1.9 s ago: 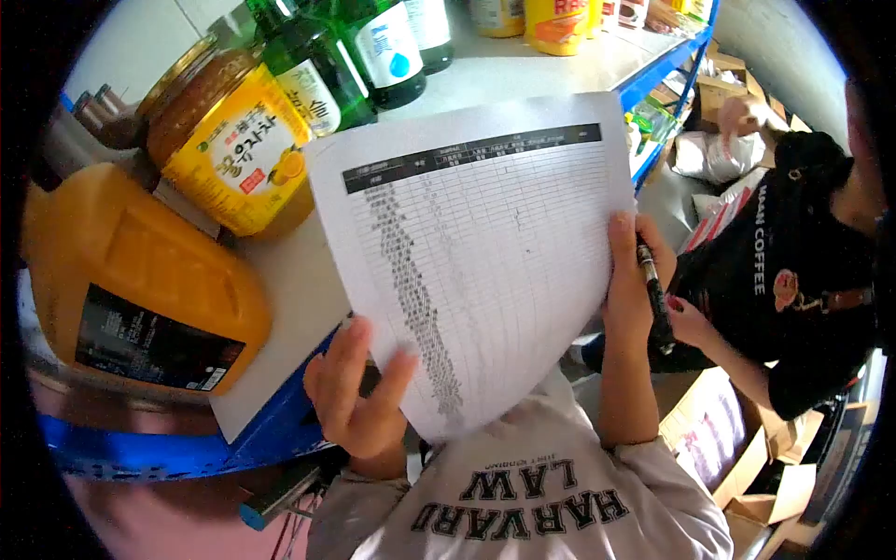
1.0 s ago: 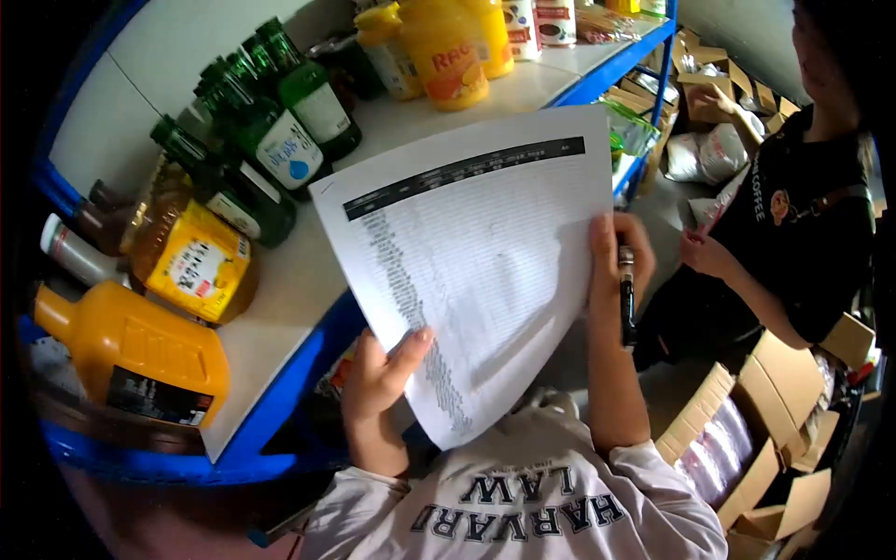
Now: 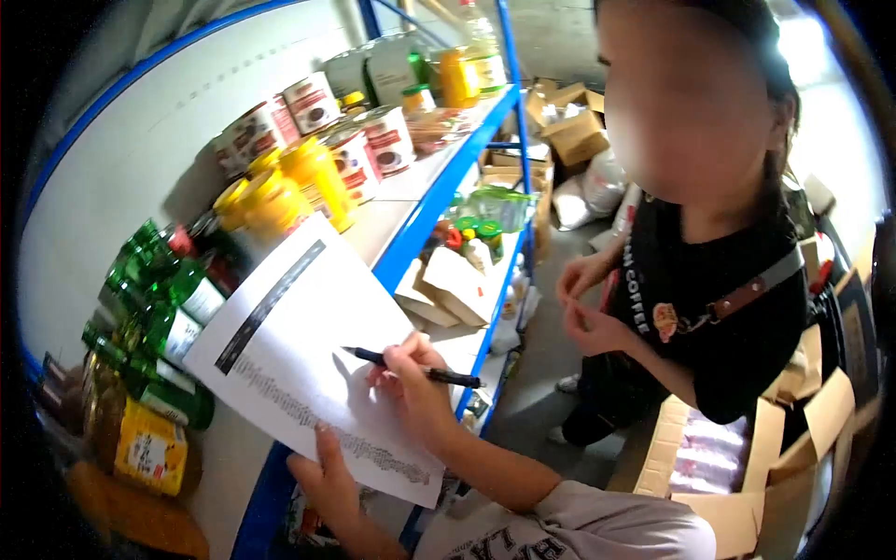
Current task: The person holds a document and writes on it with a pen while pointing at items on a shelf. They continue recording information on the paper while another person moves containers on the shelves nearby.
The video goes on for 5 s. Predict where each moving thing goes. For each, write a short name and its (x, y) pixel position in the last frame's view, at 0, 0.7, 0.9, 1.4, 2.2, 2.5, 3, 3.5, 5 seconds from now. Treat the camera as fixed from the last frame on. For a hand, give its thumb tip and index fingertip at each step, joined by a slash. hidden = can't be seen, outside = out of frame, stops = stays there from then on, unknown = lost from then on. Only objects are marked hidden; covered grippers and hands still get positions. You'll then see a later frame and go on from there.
stapled white inventory document: (329, 364) (318, 364) (315, 376) (297, 395) (296, 402) (296, 403) (293, 406) (309, 387) (247, 435)
black click pen: (412, 368) (413, 384) (407, 388) (394, 394) (383, 396) (380, 399) (332, 483) (378, 502) (301, 455)
left hand: (318, 425)/(316, 434) (307, 435)/(310, 442) (297, 440)/(307, 447) (307, 446)/(324, 451) (307, 452)/(325, 460) (306, 452)/(322, 462) (298, 451)/(317, 470) (297, 449)/(298, 447) (259, 485)/(207, 463)
right hand: (391, 350)/(396, 360) (394, 363)/(397, 375) (386, 370)/(393, 380) (381, 375)/(389, 388) (369, 377)/(375, 387) (367, 380)/(376, 389) (321, 489)/(309, 459) (311, 459)/(328, 459) (278, 450)/(284, 448)

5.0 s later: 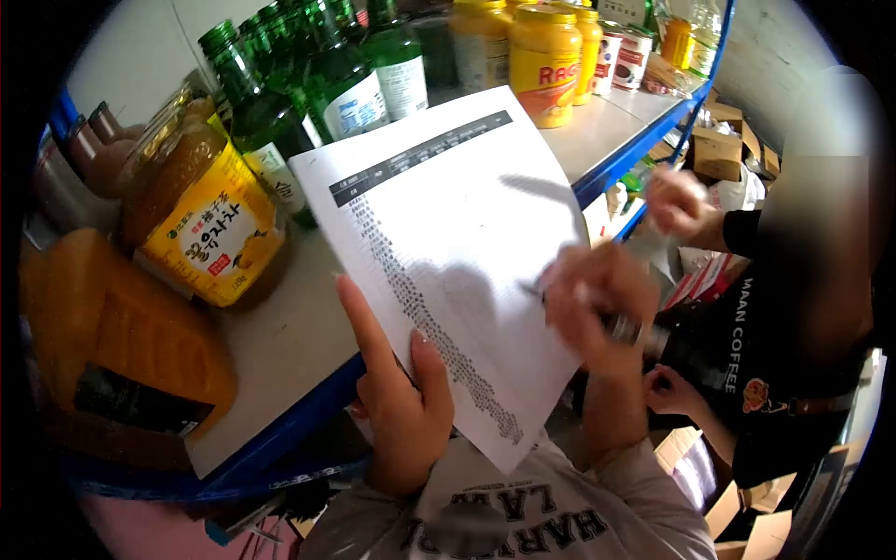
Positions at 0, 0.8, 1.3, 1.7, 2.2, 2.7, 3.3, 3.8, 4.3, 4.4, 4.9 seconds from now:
stapled white inventory document: (455, 259) (408, 235) (403, 353) (425, 403) (445, 308) (455, 287) (464, 268) (470, 275) (435, 258) (434, 243) (436, 237)
black click pen: (599, 316) (475, 141) (474, 287) (476, 371) (493, 253) (550, 168) (536, 148) (567, 140) (566, 140) (572, 135) (565, 125)
left hand: (425, 340)/(342, 281) (466, 326)/(441, 294) (457, 482)/(431, 426) (459, 491)/(443, 457) (475, 380)/(459, 354) (513, 394)/(476, 354) (467, 367)/(481, 340) (467, 372)/(475, 348) (434, 368)/(436, 341) (434, 355)/(438, 325) (424, 327)/(425, 299)
right hand: (551, 299)/(560, 299) (416, 203)/(472, 183) (432, 303)/(464, 310) (448, 372)/(475, 378) (469, 265)/(486, 267) (511, 200)/(508, 192) (510, 134)/(496, 146) (539, 148)/(539, 136) (504, 137)/(535, 130) (511, 123)/(539, 119) (503, 106)/(521, 103)

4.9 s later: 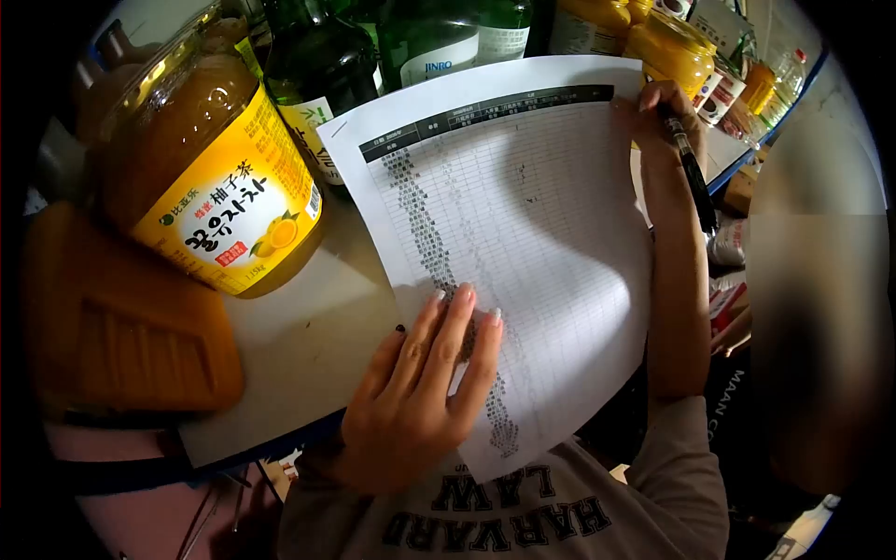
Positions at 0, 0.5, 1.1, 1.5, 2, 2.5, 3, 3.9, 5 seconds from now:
stapled white inventory document: (511, 245) (510, 279) (484, 260) (489, 236) (474, 233) (488, 222) (496, 256) (503, 256) (516, 297)
black click pen: (686, 160) (760, 270) (493, 409) (508, 353) (495, 348) (505, 324) (629, 185) (592, 493) (557, 545)
left hand: (472, 352)/(483, 321) (464, 364)/(475, 330) (456, 370)/(454, 338) (461, 348)/(458, 322) (457, 358)/(450, 330) (466, 338)/(458, 314) (461, 343)/(464, 323) (473, 342)/(472, 323) (468, 364)/(468, 338)
right hand: (623, 106)/(645, 112) (770, 294)/(732, 233) (476, 419)/(467, 370) (480, 331)/(492, 316) (462, 323)/(472, 311) (488, 309)/(495, 287) (606, 163)/(598, 145) (594, 494)/(612, 482) (538, 546)/(563, 536)

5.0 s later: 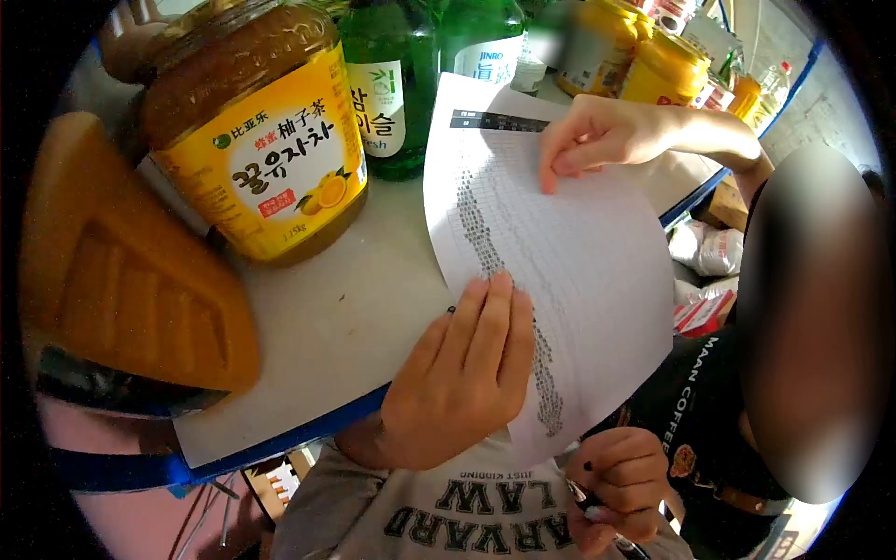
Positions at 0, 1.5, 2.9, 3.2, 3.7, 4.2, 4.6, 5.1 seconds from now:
stapled white inventory document: (553, 259) (549, 263) (548, 258) (552, 261) (518, 223) (504, 200) (494, 209) (483, 227)
black click pen: (605, 521) (584, 514) (691, 345) (729, 259) (569, 110) (603, 127) (603, 139) (612, 145)
left hand: (506, 329)/(505, 303) (506, 324)/(510, 295) (495, 325)/(502, 293) (497, 321)/(503, 294) (506, 308)/(506, 290) (513, 307)/(516, 280) (510, 318)/(510, 294) (505, 344)/(502, 318)
right hand: (588, 523)/(608, 511) (565, 513)/(586, 507) (685, 291)/(678, 278) (784, 265)/(736, 214) (517, 100)/(533, 156) (534, 141)/(582, 157) (546, 152)/(573, 163) (573, 153)/(581, 150)

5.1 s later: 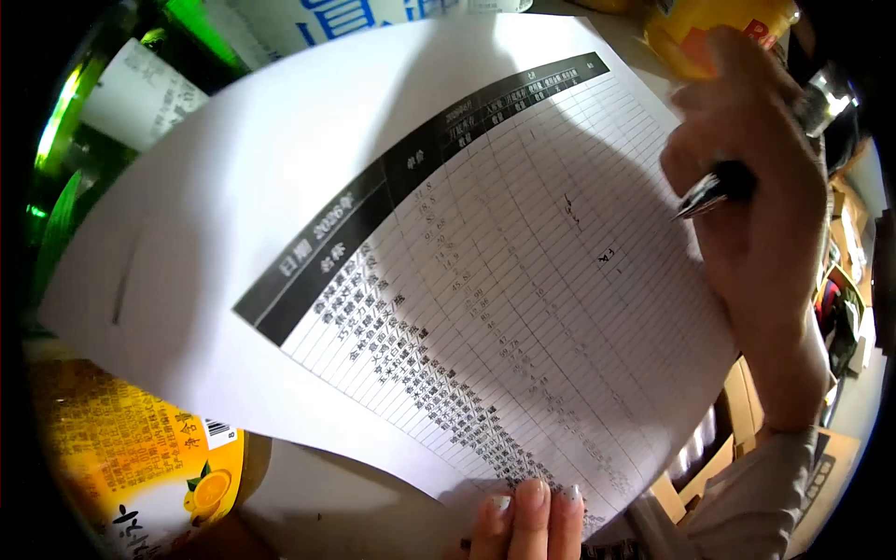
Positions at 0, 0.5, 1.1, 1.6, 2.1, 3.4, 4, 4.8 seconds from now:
stapled white inventory document: (497, 294) (516, 313) (654, 410) (734, 311) (745, 293) (793, 307) (794, 299) (802, 310)
black click pen: (777, 147) (789, 311) (775, 384) (791, 343) (794, 315) (820, 320) (821, 338) (819, 342)
left hand: (564, 541)/(557, 488) (525, 524)/(535, 512) (566, 539)/(601, 535) (632, 487)/(603, 402) (699, 405)/(695, 379) (771, 386)/(753, 410) (749, 363)/(727, 384) (768, 360)/(751, 375)
right hand: (686, 148)/(695, 136) (824, 320)/(809, 287) (765, 326)/(743, 296) (796, 289)/(777, 272) (792, 265)/(776, 263) (816, 281)/(806, 289) (823, 296)/(814, 305) (825, 307)/(816, 304)

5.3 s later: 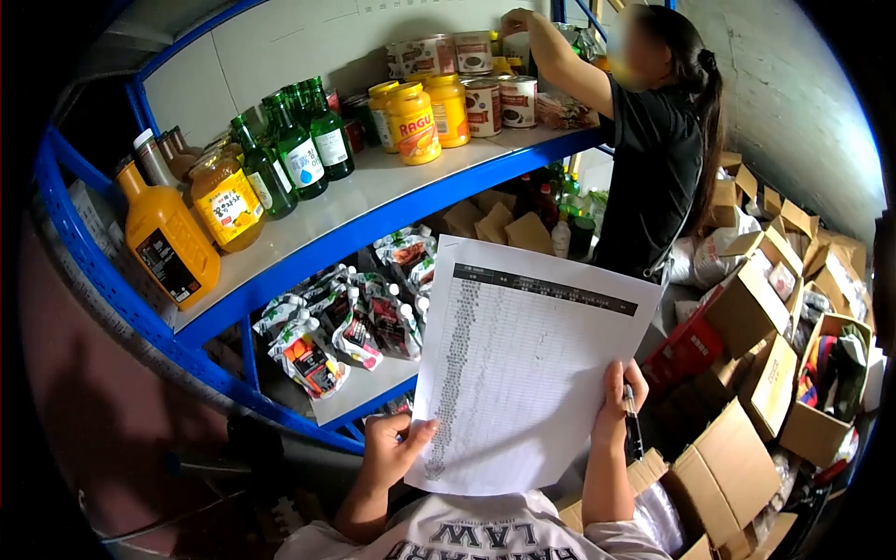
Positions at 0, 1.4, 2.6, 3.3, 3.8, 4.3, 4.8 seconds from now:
stapled white inventory document: (521, 367) (345, 316) (276, 222) (285, 214) (293, 203) (297, 208) (299, 217)
black click pen: (631, 417) (441, 346) (305, 160) (290, 161) (308, 149) (309, 158) (315, 161)
left hand: (489, 436)/(458, 459) (288, 364)/(290, 378) (265, 242)/(267, 233) (275, 231)/(277, 225) (276, 223)/(279, 209) (281, 223)/(281, 212) (278, 235)/(282, 223)
right hand: (659, 368)/(644, 376) (412, 298)/(422, 318) (301, 143)/(303, 153) (277, 189)/(298, 183) (302, 172)/(306, 167) (306, 178)/(308, 172) (313, 186)/(313, 182)

